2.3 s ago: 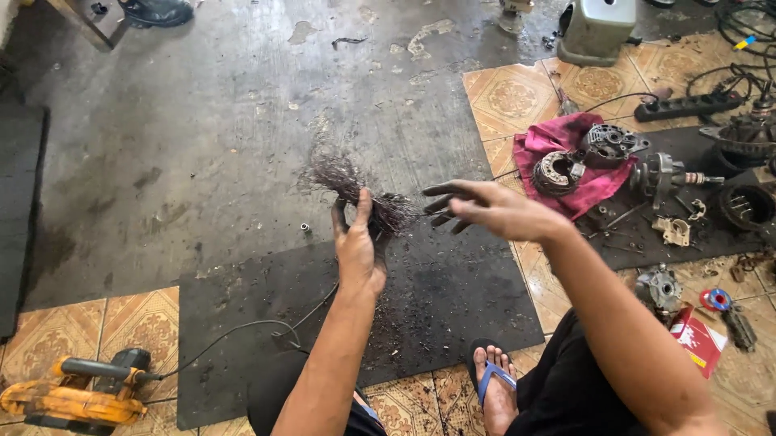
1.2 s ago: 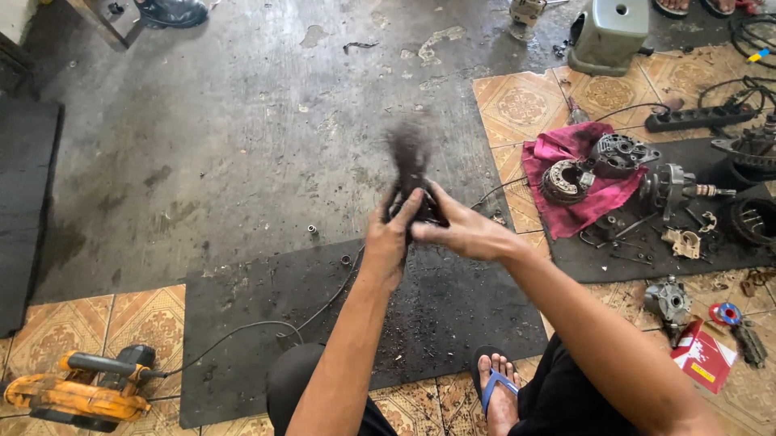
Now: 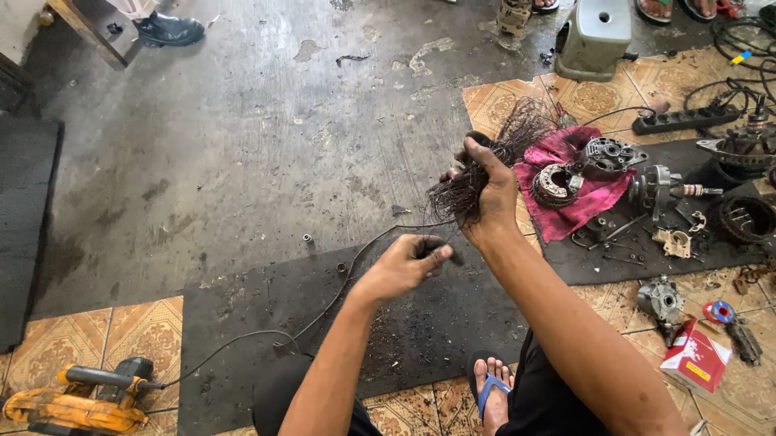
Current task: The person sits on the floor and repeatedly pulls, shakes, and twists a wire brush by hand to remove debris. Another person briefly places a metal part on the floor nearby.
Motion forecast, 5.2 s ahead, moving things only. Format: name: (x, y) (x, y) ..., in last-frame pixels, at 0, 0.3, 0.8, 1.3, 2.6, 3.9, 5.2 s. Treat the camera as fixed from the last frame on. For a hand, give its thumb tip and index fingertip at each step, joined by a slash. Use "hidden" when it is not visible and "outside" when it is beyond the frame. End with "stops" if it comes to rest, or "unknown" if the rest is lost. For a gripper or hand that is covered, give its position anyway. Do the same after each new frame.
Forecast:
tangled bundle of dark copper wire: (491, 167) (502, 165) (476, 176) (499, 176) (381, 210) (343, 250) (337, 269)
left hand: (456, 247)/(447, 269) (419, 223)/(414, 263) (417, 235)/(415, 253) (326, 223)/(397, 210) (355, 232)/(353, 216) (346, 228)/(352, 242) (244, 276)/(291, 228)
right hand: (469, 142)/(470, 145) (487, 149)/(480, 142) (437, 188)/(439, 173) (489, 148)/(489, 163) (371, 239)/(369, 225) (372, 227)/(385, 202) (365, 326)/(373, 319)

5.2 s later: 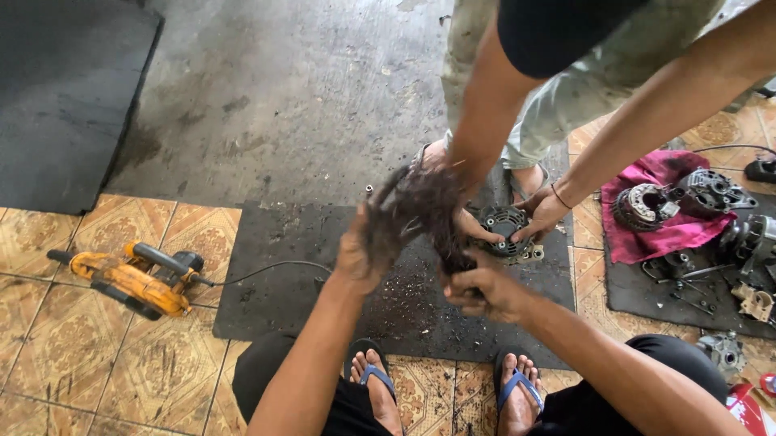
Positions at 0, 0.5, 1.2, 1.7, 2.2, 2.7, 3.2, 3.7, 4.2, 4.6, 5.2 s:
tangled bundle of dark copper wire: (439, 220) (418, 249) (436, 282) (424, 282) (419, 279) (432, 248) (427, 250) (420, 252) (448, 232) (510, 220) (530, 230)
left hand: (368, 198)/(402, 167) (433, 203)/(404, 185) (358, 192)/(434, 204) (413, 211)/(406, 202) (406, 190)/(387, 216) (392, 184)/(419, 175) (433, 199)/(425, 199) (424, 187)/(406, 202) (473, 192)/(456, 193) (444, 182)/(443, 179) (464, 206)/(502, 246)
right hand: (444, 285)/(453, 281) (429, 327)/(439, 323) (488, 358)/(473, 375) (472, 346)/(450, 357) (450, 336)/(417, 325) (453, 313)/(436, 291) (420, 299)/(430, 318) (428, 318)/(423, 281) (429, 284)/(437, 260) (484, 225)/(485, 231) (515, 205)/(518, 236)

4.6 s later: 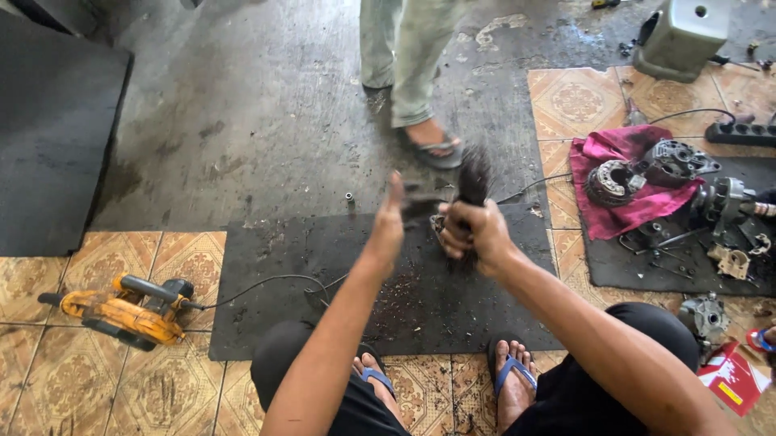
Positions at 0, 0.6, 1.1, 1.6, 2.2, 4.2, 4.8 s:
tangled bundle of dark copper wire: (468, 206) (484, 213) (509, 190) (479, 198) (350, 161) outside outside
left hand: (395, 176)/(402, 175) (420, 197)/(463, 231) (455, 225)/(446, 184) (472, 224)/(443, 215) (323, 181)/(371, 207) outside outside
right hand: (444, 213)/(447, 219) (467, 191)/(474, 219) (524, 153)/(508, 178) (448, 172)/(453, 182) (414, 254)/(415, 193) (427, 377)/(393, 328) (396, 403)/(390, 380)

